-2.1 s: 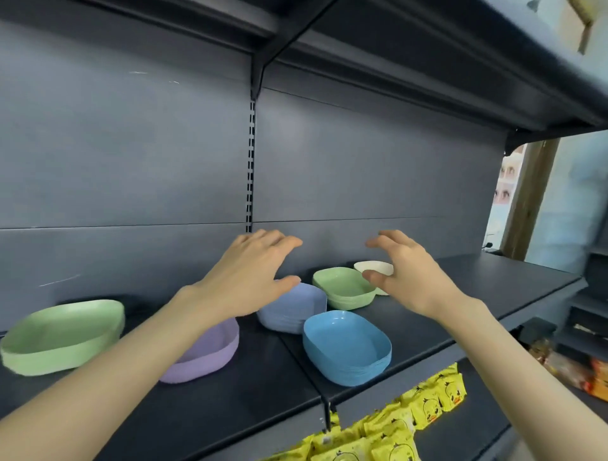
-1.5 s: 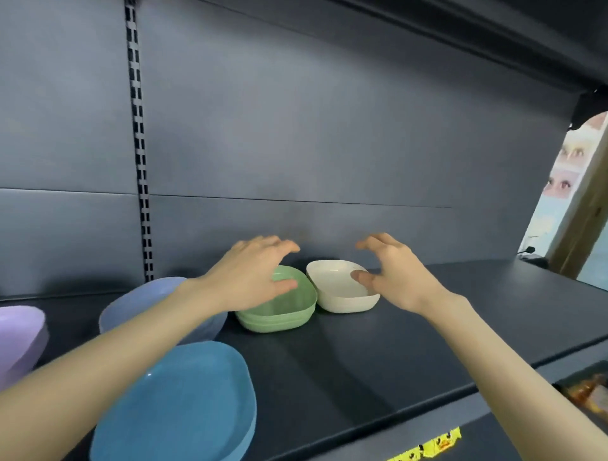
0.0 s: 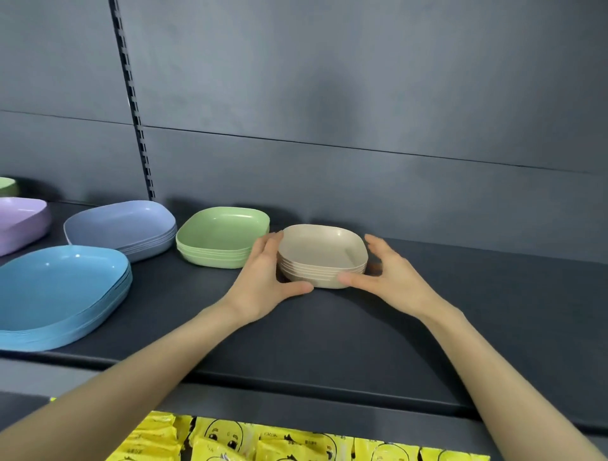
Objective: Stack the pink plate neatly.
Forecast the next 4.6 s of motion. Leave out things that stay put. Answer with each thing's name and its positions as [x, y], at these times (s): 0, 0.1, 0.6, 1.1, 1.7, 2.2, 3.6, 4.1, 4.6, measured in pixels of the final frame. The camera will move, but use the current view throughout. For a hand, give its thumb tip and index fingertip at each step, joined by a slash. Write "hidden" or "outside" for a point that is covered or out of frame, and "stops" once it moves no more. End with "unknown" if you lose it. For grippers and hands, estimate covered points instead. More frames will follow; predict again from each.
stack of beige plates: [322, 255] [322, 255] [317, 225] [105, 185] outside outside outside outside outside
left hand: [313, 285]/[294, 229] [318, 285]/[298, 249] [297, 252]/[288, 215] [63, 229]/[33, 175] outside outside outside outside outside
right hand: [340, 278]/[353, 236] [338, 278]/[352, 242] [337, 253]/[347, 213] [131, 227]/[163, 167] outside outside outside outside outside

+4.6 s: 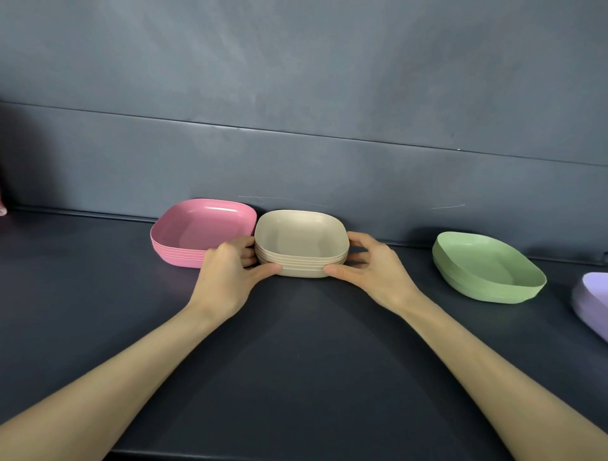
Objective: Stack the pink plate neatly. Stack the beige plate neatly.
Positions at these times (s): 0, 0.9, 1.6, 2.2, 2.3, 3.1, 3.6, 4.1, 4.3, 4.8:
left hand: [280, 265]/[270, 241] [274, 245]/[266, 224] outside outside outside outside outside outside outside outside
right hand: [324, 268]/[335, 232] [352, 270]/[360, 231] outside outside outside outside outside outside outside outside

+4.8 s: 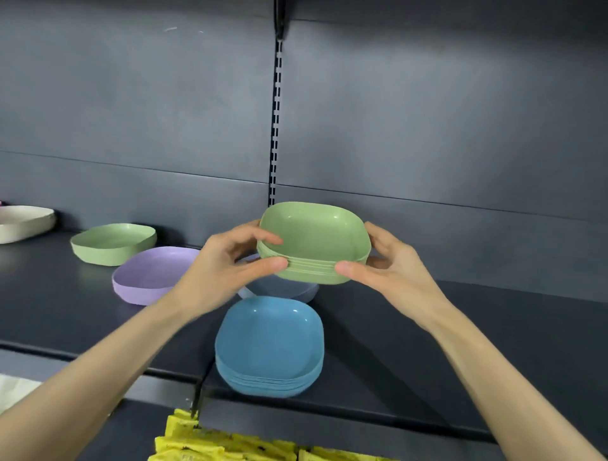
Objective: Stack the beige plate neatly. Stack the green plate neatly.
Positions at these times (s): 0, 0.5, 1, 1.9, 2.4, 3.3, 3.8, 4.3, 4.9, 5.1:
stack of green plates: [314, 241] [67, 263] outside outside [21, 231] [37, 225] stops
left hand: [284, 266]/[282, 248] outside outside outside outside [6, 234]/[12, 228] [3, 236]/[12, 228] [3, 212]/[24, 198] [89, 249]/[111, 227] [90, 252]/[109, 225]
right hand: [336, 267]/[350, 215] [80, 294]/[111, 246] outside outside/[5, 229] [20, 248]/[55, 226] [45, 241]/[63, 224] [44, 242]/[71, 225] [54, 227]/[75, 209] [129, 240]/[147, 219] [125, 242]/[142, 225]

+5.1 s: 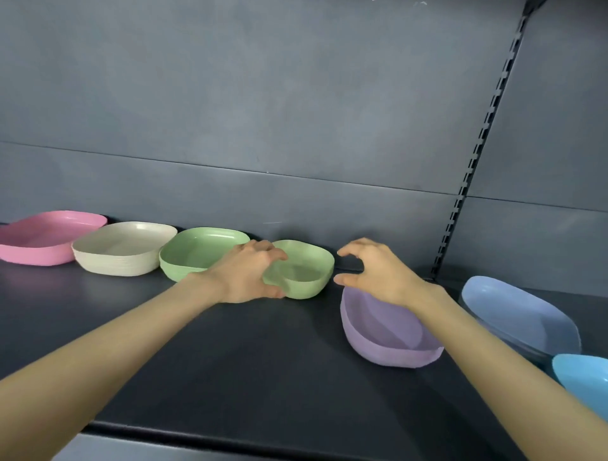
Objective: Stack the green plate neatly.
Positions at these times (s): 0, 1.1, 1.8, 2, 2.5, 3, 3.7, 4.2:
stack of light green plates: [298, 269] [299, 261] [194, 317] [147, 326] [136, 339] [133, 345] stops
left hand: [288, 291]/[290, 254] [287, 256]/[281, 218] [164, 325]/[180, 260] [110, 333]/[137, 281] [90, 349]/[117, 318] [188, 284]/[216, 242] [525, 336]/[520, 286] [498, 309]/[477, 280]
right hand: [332, 278]/[335, 253] [312, 268]/[321, 258] [214, 319]/[225, 285] [163, 330]/[181, 296] [147, 343]/[169, 312] [263, 284]/[282, 246] outside/[606, 317] [553, 316]/[549, 286]

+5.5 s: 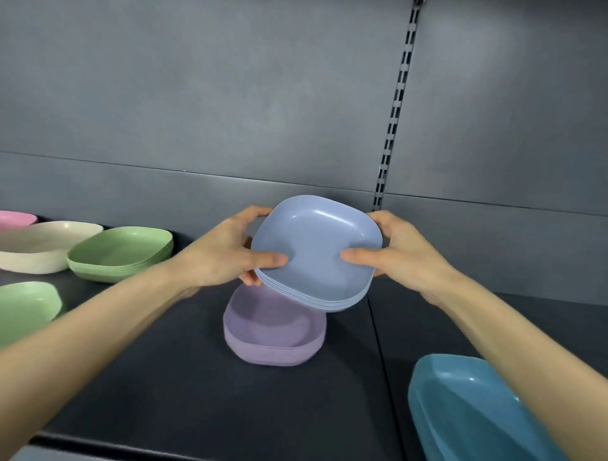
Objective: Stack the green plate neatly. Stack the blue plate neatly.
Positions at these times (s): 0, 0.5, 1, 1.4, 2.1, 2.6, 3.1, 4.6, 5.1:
stack of periwinkle plates: [316, 252] [152, 263] [162, 260] [181, 269] [188, 262] stops
stack of purple plates: [275, 326] [275, 326] [275, 326] [275, 326] [275, 326] [275, 326] [275, 326] [267, 322] [270, 288]
left hand: [286, 257]/[285, 214] [99, 272]/[119, 235] [127, 280]/[129, 253] [142, 287]/[147, 273] [153, 271]/[124, 270] [155, 269]/[116, 268] [153, 269]/[120, 269] [233, 355]/[234, 331] [242, 303]/[241, 292]
right hand: [342, 254]/[350, 225] [167, 272]/[208, 237] [162, 288]/[199, 240] [177, 292]/[218, 245] [185, 287]/[223, 254] [188, 282]/[228, 250] [187, 282]/[229, 251] [281, 356]/[287, 334] [282, 309]/[289, 304]

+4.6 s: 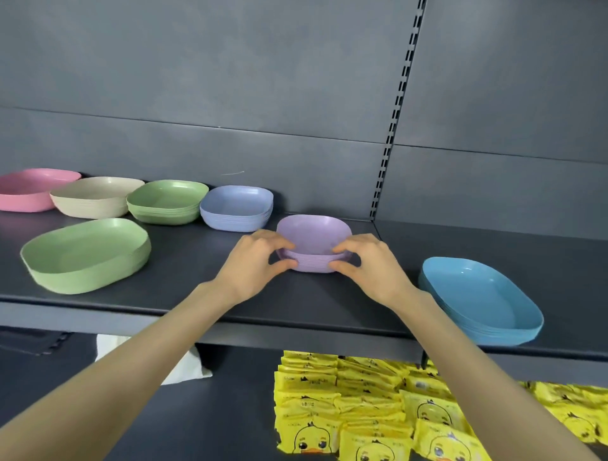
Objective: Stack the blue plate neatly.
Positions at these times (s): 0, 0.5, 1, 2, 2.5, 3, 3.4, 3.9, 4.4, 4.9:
stack of purple plates: [313, 242] [309, 222] [303, 212] [301, 212] [318, 213] stops
stack of bright blue plates: [481, 299] [481, 299] [481, 299] [481, 299] [481, 299] [481, 299] [474, 298] [417, 263] [374, 227] [365, 218]
left hand: [295, 262]/[291, 247] [290, 232]/[287, 225] [282, 217]/[279, 216] [283, 216]/[284, 204] [333, 205]/[339, 189] [481, 309]/[459, 278] [484, 333]/[477, 317] [413, 283]/[409, 274] [365, 237]/[363, 229] [355, 225]/[351, 226]
right hand: [331, 261]/[332, 248] [322, 235]/[325, 233] [314, 226]/[317, 223] [312, 224]/[318, 211] [381, 210]/[384, 186] [502, 297]/[495, 269] [527, 331]/[514, 315] [453, 284]/[448, 277] [395, 239]/[397, 242] [379, 234]/[375, 229]

